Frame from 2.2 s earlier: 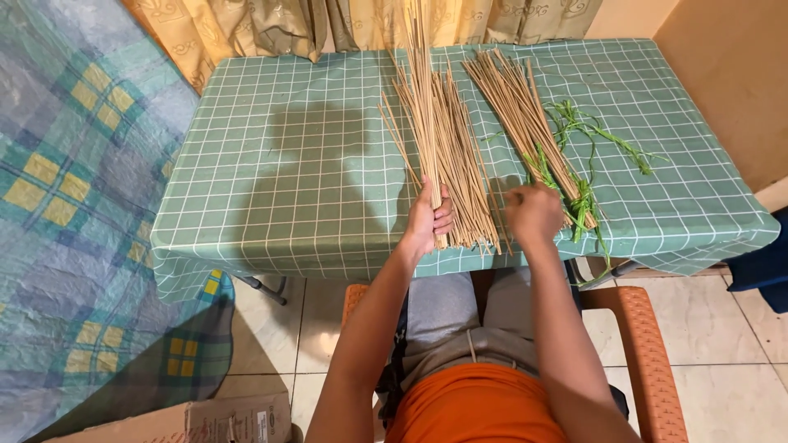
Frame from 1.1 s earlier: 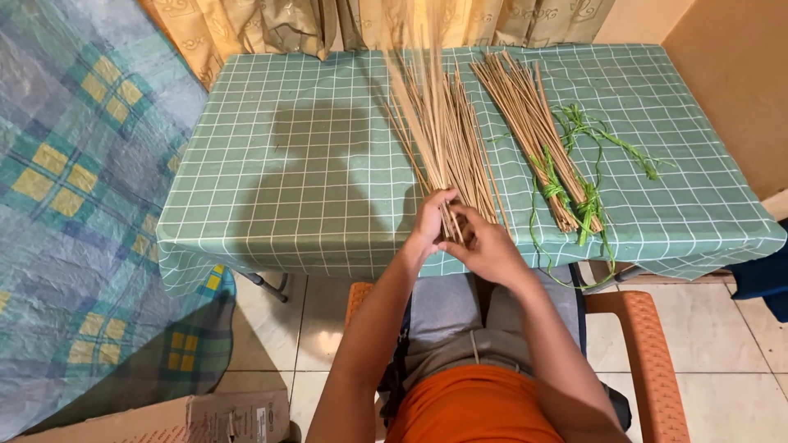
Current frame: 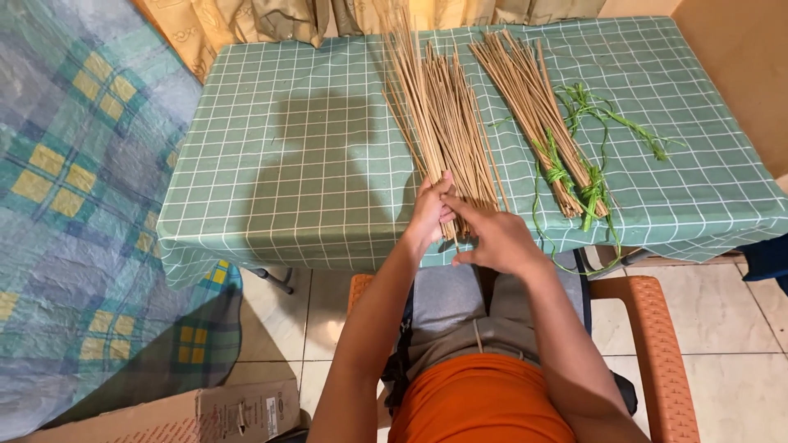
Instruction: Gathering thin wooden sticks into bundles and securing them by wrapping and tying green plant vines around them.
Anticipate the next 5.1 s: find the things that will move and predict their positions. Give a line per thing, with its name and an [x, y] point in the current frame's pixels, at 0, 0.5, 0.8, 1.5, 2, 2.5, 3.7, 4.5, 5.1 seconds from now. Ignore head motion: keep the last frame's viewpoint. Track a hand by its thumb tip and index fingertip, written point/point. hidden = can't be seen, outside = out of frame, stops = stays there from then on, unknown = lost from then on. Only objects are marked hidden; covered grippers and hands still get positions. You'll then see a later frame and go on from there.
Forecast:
untied bunch of thin wooden sticks: [421, 123] [423, 114] [426, 117] [426, 116] [426, 116] [430, 116] [436, 116] stops
single thin wooden stick: hidden hidden hidden [474, 167] [522, 141] hidden hidden hidden hidden
left hand: [447, 169]/[444, 181] [443, 166]/[444, 181] [439, 165]/[448, 182] [436, 164]/[449, 181] [433, 164]/[450, 181] [456, 165]/[453, 181] [434, 164]/[456, 179] [434, 165]/[454, 180] [471, 178]/[465, 178]
right hand: [455, 266]/[446, 205] [478, 200]/[485, 194] [474, 214]/[479, 213] [508, 198]/[512, 200] [542, 185]/[537, 185] [450, 232]/[456, 225] [442, 242]/[460, 232] [522, 199]/[523, 201] [442, 223]/[445, 224]

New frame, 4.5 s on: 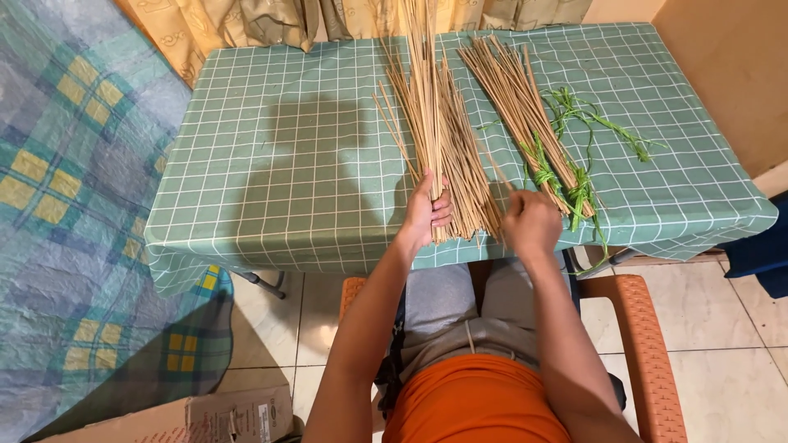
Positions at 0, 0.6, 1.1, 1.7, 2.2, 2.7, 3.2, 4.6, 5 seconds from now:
untied bunch of thin wooden sticks: [426, 123] [430, 120] [418, 124] [421, 122] [424, 124] [415, 118] [419, 120] [447, 99] [421, 117]
left hand: [423, 167]/[444, 182] [460, 179]/[454, 179] [459, 186]/[447, 184] [419, 167]/[440, 184] [424, 167]/[444, 184] [441, 170]/[423, 172] [439, 168]/[442, 188] [454, 178]/[457, 174] [432, 168]/[444, 186]
right hand: [511, 200]/[511, 201] [432, 224]/[435, 225] [438, 240]/[449, 243] [437, 267]/[448, 257] [434, 261]/[452, 253] [432, 245]/[449, 236] [432, 248]/[447, 240] [447, 96]/[439, 98] [477, 154]/[490, 140]

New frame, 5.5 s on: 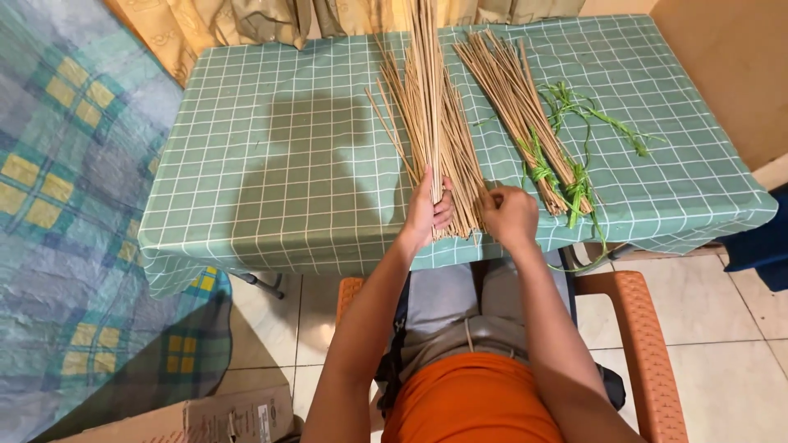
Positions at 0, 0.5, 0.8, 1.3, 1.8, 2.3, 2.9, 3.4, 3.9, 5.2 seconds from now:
untied bunch of thin wooden sticks: [428, 117] [430, 116] [428, 119] [422, 121] [417, 122] [412, 123] [422, 121] [418, 114] [420, 110] [412, 121]
single thin wooden stick: [470, 150] [508, 156] [445, 163] hidden hidden hidden hidden hidden hidden hidden
left hand: [423, 166]/[449, 186] [426, 165]/[450, 187] [459, 182]/[448, 192] [454, 193]/[446, 192] [444, 205]/[439, 197] [431, 165]/[437, 185] [419, 163]/[443, 181] [424, 165]/[441, 184] [423, 165]/[441, 182] [450, 175]/[447, 176]
right hand: [483, 199]/[485, 198] [500, 191]/[499, 189] [450, 232]/[451, 229] [443, 237]/[446, 230] [441, 234]/[445, 230] [444, 267]/[457, 258] [442, 251]/[448, 241] [434, 251]/[444, 244] [488, 203]/[491, 198] [447, 236]/[450, 232]

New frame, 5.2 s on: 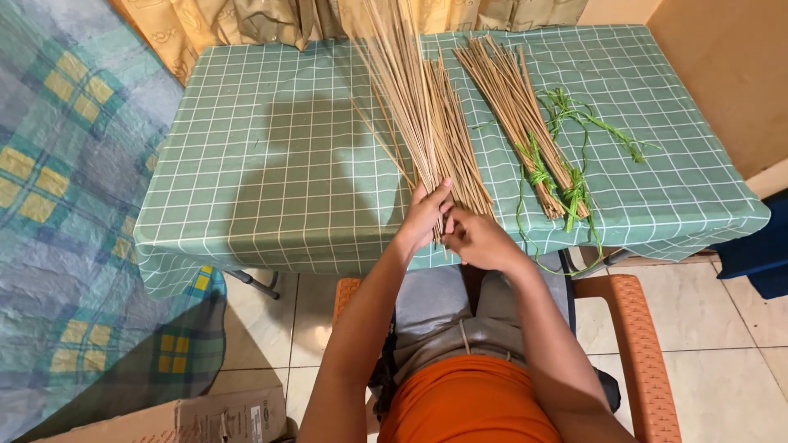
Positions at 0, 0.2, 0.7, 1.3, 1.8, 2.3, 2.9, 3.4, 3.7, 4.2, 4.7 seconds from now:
untied bunch of thin wooden sticks: [412, 123] [405, 122] [402, 119] [412, 117] [413, 115] [416, 112] [414, 111] [419, 112] [435, 99] [405, 97] [408, 101]
single thin wooden stick: hidden hidden hidden hidden [478, 155] [470, 158] [532, 128] [517, 104] hidden hidden hidden
left hand: [449, 178]/[446, 179] [425, 167]/[437, 178] [413, 169]/[435, 183] [411, 170]/[439, 187] [412, 170]/[439, 187] [412, 169]/[440, 187] [411, 171]/[440, 188] [424, 160]/[447, 178] [464, 154]/[458, 177] [423, 138]/[450, 166] [482, 165]/[482, 202]
right hand: [445, 239]/[448, 234] [447, 262]/[456, 241] [439, 251]/[457, 236] [485, 203]/[495, 200] [510, 194]/[509, 191] [493, 205]/[494, 205] [565, 177]/[559, 176] [483, 213]/[490, 213] [460, 223]/[462, 224] [529, 219]/[500, 216] [505, 233]/[490, 209]

